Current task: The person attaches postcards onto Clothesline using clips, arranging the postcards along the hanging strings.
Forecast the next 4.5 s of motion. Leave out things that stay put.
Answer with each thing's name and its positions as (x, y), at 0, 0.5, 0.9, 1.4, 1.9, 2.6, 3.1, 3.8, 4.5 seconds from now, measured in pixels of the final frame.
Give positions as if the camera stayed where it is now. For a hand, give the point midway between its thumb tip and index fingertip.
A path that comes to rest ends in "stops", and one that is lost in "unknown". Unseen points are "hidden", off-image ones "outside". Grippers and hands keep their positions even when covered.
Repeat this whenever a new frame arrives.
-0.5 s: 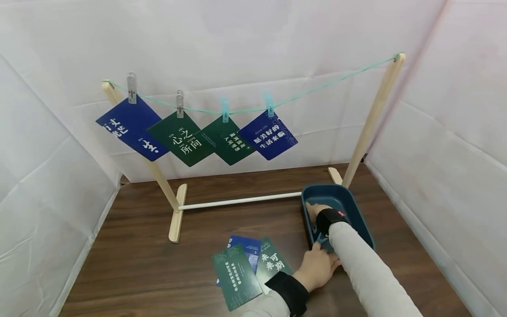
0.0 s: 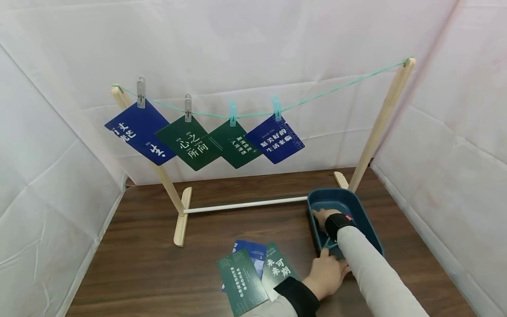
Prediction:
green postcard with two lines of small text: (242, 282) (242, 282) (242, 282) (242, 282) (238, 277) (223, 236) (244, 222) (277, 188) (309, 135)
gray clothespin: hidden hidden hidden (298, 205) (290, 224) (297, 220) (303, 216) (323, 168) (320, 92)
left hand: (347, 265) (334, 257) (251, 237) (230, 260) (231, 259) (219, 223) (237, 212) (266, 193) (297, 150)
right hand: (318, 217) (320, 218) (321, 218) (293, 198) (287, 216) (291, 213) (303, 207) (323, 163) (321, 84)

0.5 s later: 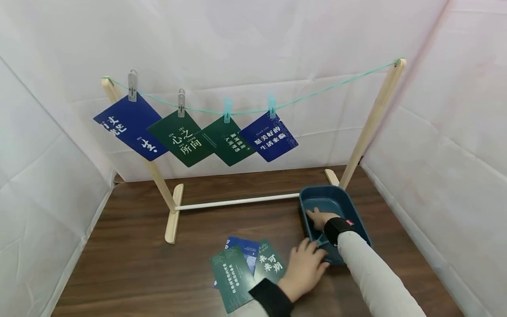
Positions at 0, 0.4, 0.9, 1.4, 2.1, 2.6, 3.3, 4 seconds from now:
green postcard with two lines of small text: (234, 279) (234, 279) (234, 279) (230, 275) (216, 234) (237, 219) (271, 186) (303, 134)
gray clothespin: hidden hidden (291, 203) (283, 221) (290, 217) (295, 214) (316, 167) (315, 90)
left hand: (325, 254) (243, 235) (223, 258) (223, 257) (211, 220) (229, 210) (259, 191) (290, 148)
right hand: (312, 216) (313, 216) (286, 196) (280, 213) (284, 211) (296, 204) (316, 162) (315, 83)

